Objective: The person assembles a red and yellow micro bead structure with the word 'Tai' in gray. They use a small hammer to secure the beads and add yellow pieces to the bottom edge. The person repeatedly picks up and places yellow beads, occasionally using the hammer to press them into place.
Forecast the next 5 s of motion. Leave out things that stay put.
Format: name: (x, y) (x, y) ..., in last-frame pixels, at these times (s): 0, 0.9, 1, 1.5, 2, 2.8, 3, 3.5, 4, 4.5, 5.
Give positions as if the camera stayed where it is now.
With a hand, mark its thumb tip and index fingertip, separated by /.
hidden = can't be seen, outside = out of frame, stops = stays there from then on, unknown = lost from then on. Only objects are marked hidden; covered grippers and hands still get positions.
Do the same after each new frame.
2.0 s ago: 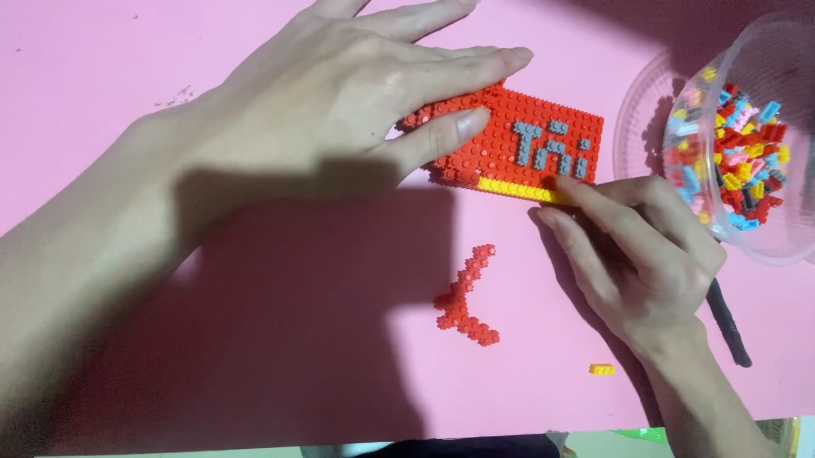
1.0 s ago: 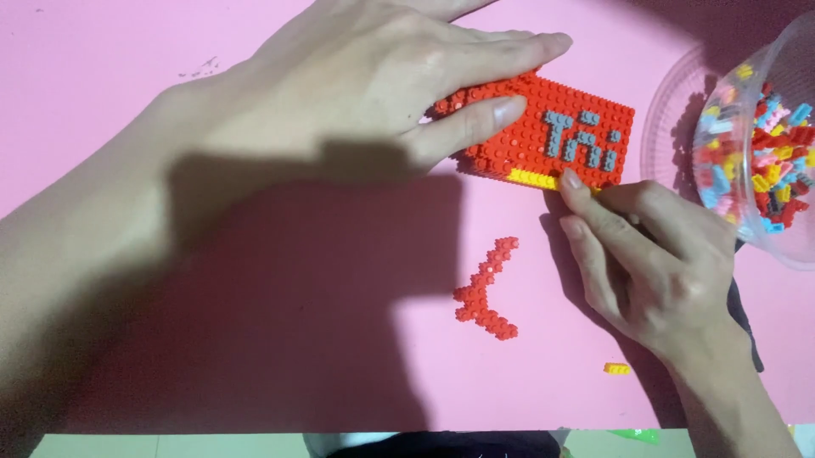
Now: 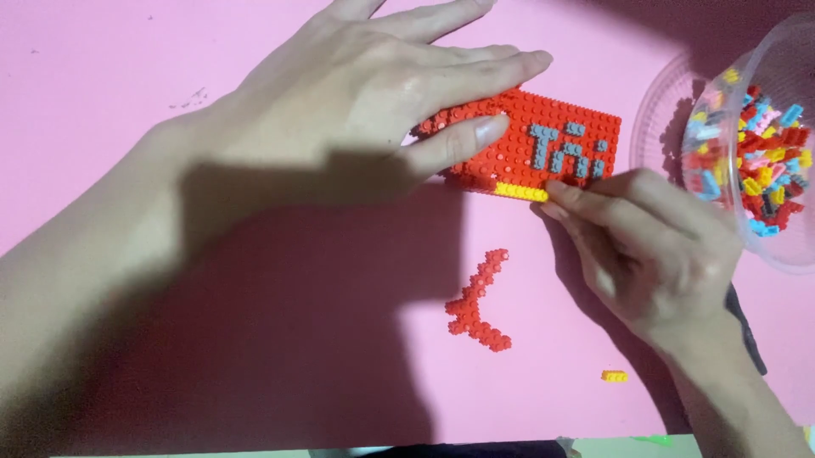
red bead plate with gray lettering and yellow edge: (525, 144) (519, 148) (528, 144) (534, 146) (544, 138) (545, 140) (544, 141) (539, 143) (540, 139) (548, 138) (534, 149)
small black hammer: (740, 318) (740, 318) (740, 318) (728, 322) (592, 280) (590, 253) (600, 252) (690, 275) (633, 255) (723, 272) (690, 279)
left hand: (495, 117)/(541, 65) (490, 137)/(531, 71) (492, 141)/(530, 72) (508, 167)/(538, 73) (510, 151)/(541, 65) (513, 151)/(544, 68) (515, 153)/(543, 67) (505, 154)/(532, 70) (512, 156)/(533, 72) (508, 162)/(533, 72) (502, 164)/(530, 77)
right hand: (546, 203)/(557, 189) (557, 253)/(554, 197) (695, 306)/(709, 262) (746, 344)/(762, 338) (658, 353)/(647, 327) (611, 347)/(627, 311) (654, 342)/(633, 312) (663, 341)/(638, 311) (663, 337)/(648, 312) (691, 346)/(657, 319) (678, 340)/(649, 320)

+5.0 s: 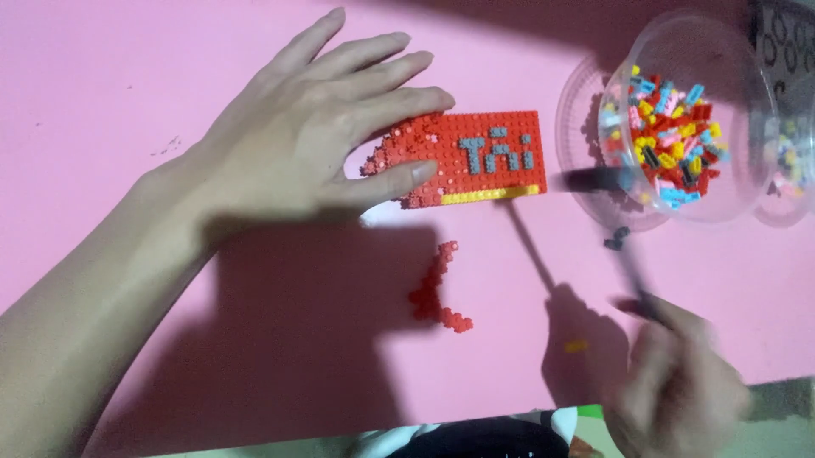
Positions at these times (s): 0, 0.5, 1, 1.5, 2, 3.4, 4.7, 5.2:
red bead plate with gray lettering and yellow edge: (457, 159) (460, 157) (469, 153) (464, 155) (473, 149) (483, 144) (515, 157) (544, 208)
small black hammer: (627, 257) (597, 240) (700, 256) (597, 247) (664, 245) (659, 248) (650, 292) (619, 279)
left hand: (427, 175)/(447, 99) (430, 176)/(449, 98) (432, 180)/(451, 97) (430, 178)/(451, 94) (447, 166)/(464, 84) (484, 215)/(522, 159) (506, 190)/(454, 58) (540, 230)/(491, 123)
right hand: (636, 317)/(609, 301) (648, 324)/(621, 297) (664, 317)/(631, 300) (622, 314)/(603, 298) (684, 323)/(647, 303) (645, 317)/(616, 301) (670, 343)/(654, 329) (633, 345)/(746, 280)

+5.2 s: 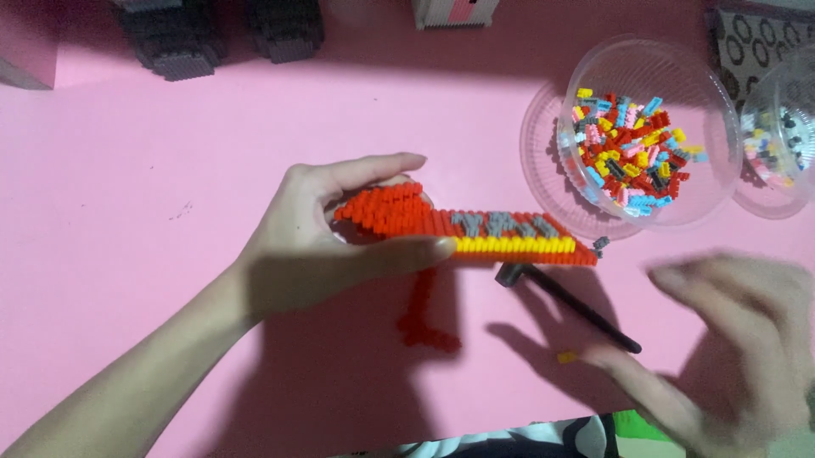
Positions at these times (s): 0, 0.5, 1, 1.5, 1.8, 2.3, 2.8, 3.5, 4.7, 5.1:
red bead plate with gray lettering and yellow edge: (458, 229) (465, 234) (473, 234) (480, 231) (461, 239) (467, 246) (451, 238) (447, 231) (431, 240) (419, 223)
left hand: (436, 248)/(419, 164) (441, 288)/(423, 167) (437, 265)/(423, 173) (453, 257)/(431, 174) (461, 263)/(454, 185) (458, 241)/(459, 248) (430, 240)/(448, 254) (442, 228)/(458, 223) (429, 225)/(439, 243) (422, 220)/(442, 234)
right hand: (578, 345)/(657, 274) (532, 259)/(544, 229) (535, 258)/(552, 226) (532, 255)/(548, 226) (526, 257)/(537, 230) (501, 267)/(513, 234) (499, 269)/(500, 236) (508, 261)/(502, 229) (478, 270)/(500, 251) (466, 252)/(488, 235)

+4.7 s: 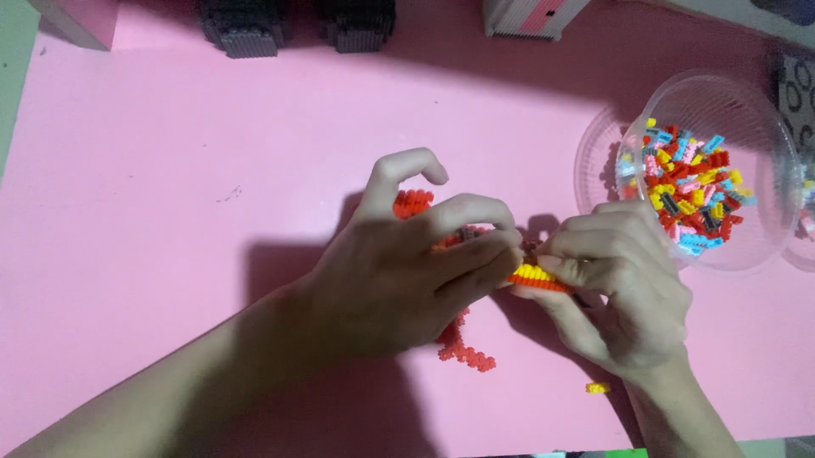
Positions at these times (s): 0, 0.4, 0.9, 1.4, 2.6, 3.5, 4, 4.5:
red bead plate with gray lettering and yellow edge: (481, 249) (469, 229) (453, 233) (502, 231) (497, 228) (515, 226) (481, 245) (477, 248)
left hand: (494, 236)/(495, 254) (482, 229)/(495, 245) (478, 251)/(487, 257) (485, 209)/(462, 232) (488, 209)/(488, 222) (490, 224)/(489, 195) (475, 281)/(492, 195) (470, 270)/(486, 198)
right hand: (521, 284)/(547, 268) (509, 265)/(536, 250) (503, 272)/(539, 269) (532, 266)/(570, 236) (529, 252)/(537, 234) (561, 242)/(577, 222) (536, 229)/(535, 218) (483, 311)/(510, 215)

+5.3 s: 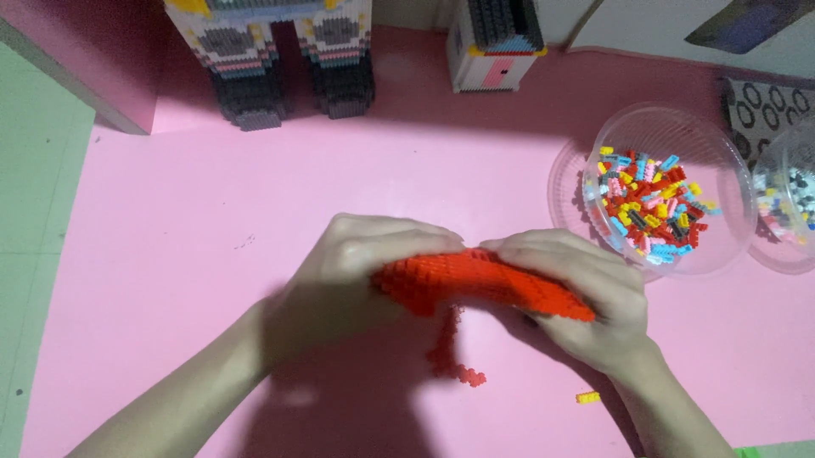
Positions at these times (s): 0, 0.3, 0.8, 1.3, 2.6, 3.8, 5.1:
red bead plate with gray lettering and yellow edge: (481, 280) (483, 289) (482, 252) (477, 229) (483, 263) (489, 276) (439, 230)
left hand: (450, 276)/(465, 266) (438, 274)/(459, 267) (453, 302)/(463, 205) (454, 263)/(467, 205) (460, 235)/(466, 226) (467, 240)/(470, 235) (436, 268)/(428, 187)
right hand: (497, 292)/(502, 255) (499, 300)/(488, 270) (510, 278)/(526, 230) (556, 264)/(546, 181) (523, 288)/(510, 261) (507, 303)/(510, 270) (582, 316)/(590, 309)

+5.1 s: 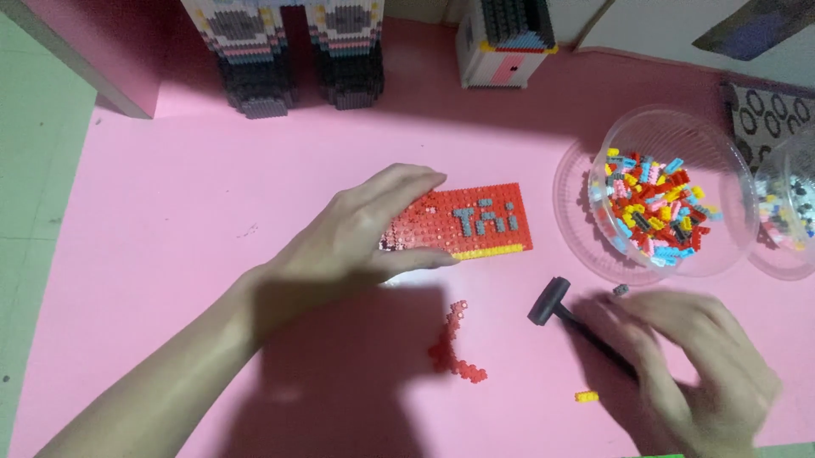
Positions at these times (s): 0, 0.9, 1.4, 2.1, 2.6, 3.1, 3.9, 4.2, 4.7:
red bead plate with gray lettering and yellow edge: (451, 224) (454, 220) (449, 221) (445, 224) (449, 222) (448, 226) (495, 273) (492, 268) (478, 277)
small black hammer: (586, 332) (605, 310) (527, 287) (557, 291) (621, 296) (553, 303) (543, 332) stops
left hand: (447, 262)/(441, 181) (433, 257)/(437, 167) (431, 244)/(435, 169) (431, 245)/(434, 171) (433, 248)/(434, 172) (430, 248)/(433, 174) (463, 283)/(455, 251) (467, 306)/(456, 218) (454, 261)/(470, 275)
right hand: (591, 314)/(599, 307) (632, 356)/(631, 325) (567, 330)/(566, 304) (593, 334)/(588, 310) (619, 360)/(611, 336) (595, 357)/(583, 331) (551, 354)/(624, 297) (542, 294)/(541, 267) (512, 300)/(527, 270)

